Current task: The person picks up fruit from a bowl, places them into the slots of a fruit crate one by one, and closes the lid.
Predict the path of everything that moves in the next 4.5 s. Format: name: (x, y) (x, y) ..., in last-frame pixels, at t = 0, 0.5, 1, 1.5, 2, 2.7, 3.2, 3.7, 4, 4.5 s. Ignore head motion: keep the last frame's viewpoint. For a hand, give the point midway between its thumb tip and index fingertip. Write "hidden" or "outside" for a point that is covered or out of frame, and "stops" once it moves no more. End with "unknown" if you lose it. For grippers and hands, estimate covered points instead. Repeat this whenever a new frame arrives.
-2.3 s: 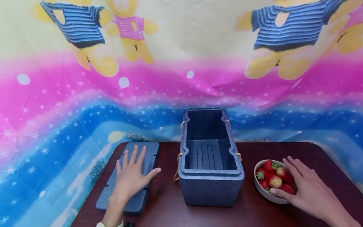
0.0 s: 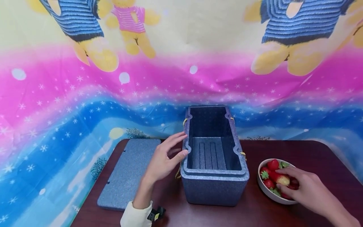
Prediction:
long red strawberry with yellow end: (280, 179) (284, 176) (284, 175) (280, 171) (276, 165) (270, 155) (263, 142) (243, 125) (233, 119) (215, 116)
right hand: (279, 181) (285, 179) (285, 178) (281, 173) (279, 165) (273, 157) (267, 144) (249, 127) (239, 120) (221, 116)

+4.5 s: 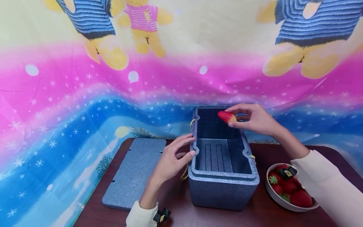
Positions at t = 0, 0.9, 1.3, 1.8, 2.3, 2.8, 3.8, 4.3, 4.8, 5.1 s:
long red strawberry with yellow end: (227, 117) (211, 122) (208, 127) (210, 130) (208, 151) stops
right hand: (231, 118) (213, 124) (210, 129) (210, 132) (210, 132) (210, 126) (256, 134) (271, 145) (281, 155) (286, 160)

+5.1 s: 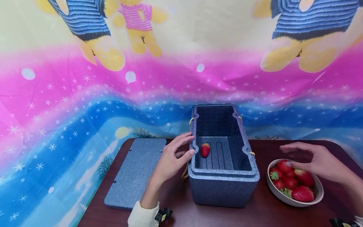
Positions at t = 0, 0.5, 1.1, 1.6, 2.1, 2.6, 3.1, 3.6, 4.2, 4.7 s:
red and yellow strawberry with green stem: (304, 177) (304, 177) (303, 177) (303, 176) (302, 170) (303, 165) (299, 158) (296, 153) (294, 156) (279, 142)
right hand: (287, 156) (300, 168) (301, 180) (301, 177) (303, 170) (303, 164) (302, 159) (298, 154) (296, 158) (280, 145)

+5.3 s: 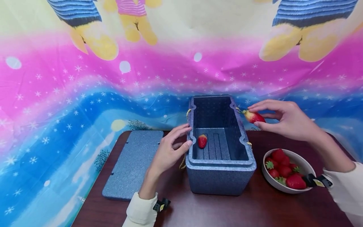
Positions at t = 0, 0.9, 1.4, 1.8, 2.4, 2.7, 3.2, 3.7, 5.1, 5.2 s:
red and yellow strawberry with green stem: (254, 118) (222, 115) (215, 122) (211, 118) (208, 115) (209, 119) (209, 136) stops
right hand: (256, 119) (222, 117) (214, 123) (210, 120) (208, 118) (208, 121) (212, 117) (235, 118) (278, 148) (279, 149)

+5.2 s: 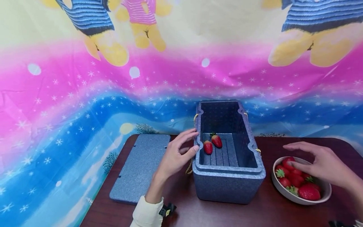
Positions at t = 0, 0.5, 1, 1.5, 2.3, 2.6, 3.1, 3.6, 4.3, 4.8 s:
small round red strawberry: (289, 163) (289, 163) (290, 165) (292, 163) (301, 155) (301, 151) (300, 140) (287, 128) (265, 113) (249, 109)
right hand: (289, 157) (291, 166) (294, 170) (294, 166) (304, 160) (304, 155) (304, 144) (290, 132) (268, 116) (252, 111)

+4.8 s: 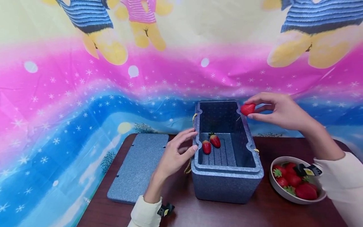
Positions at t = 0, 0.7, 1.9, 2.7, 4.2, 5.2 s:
small round red strawberry: (248, 109) (226, 118) (214, 136) (229, 152) stops
right hand: (250, 112) (228, 120) (216, 133) (237, 121) (282, 168) (280, 174)

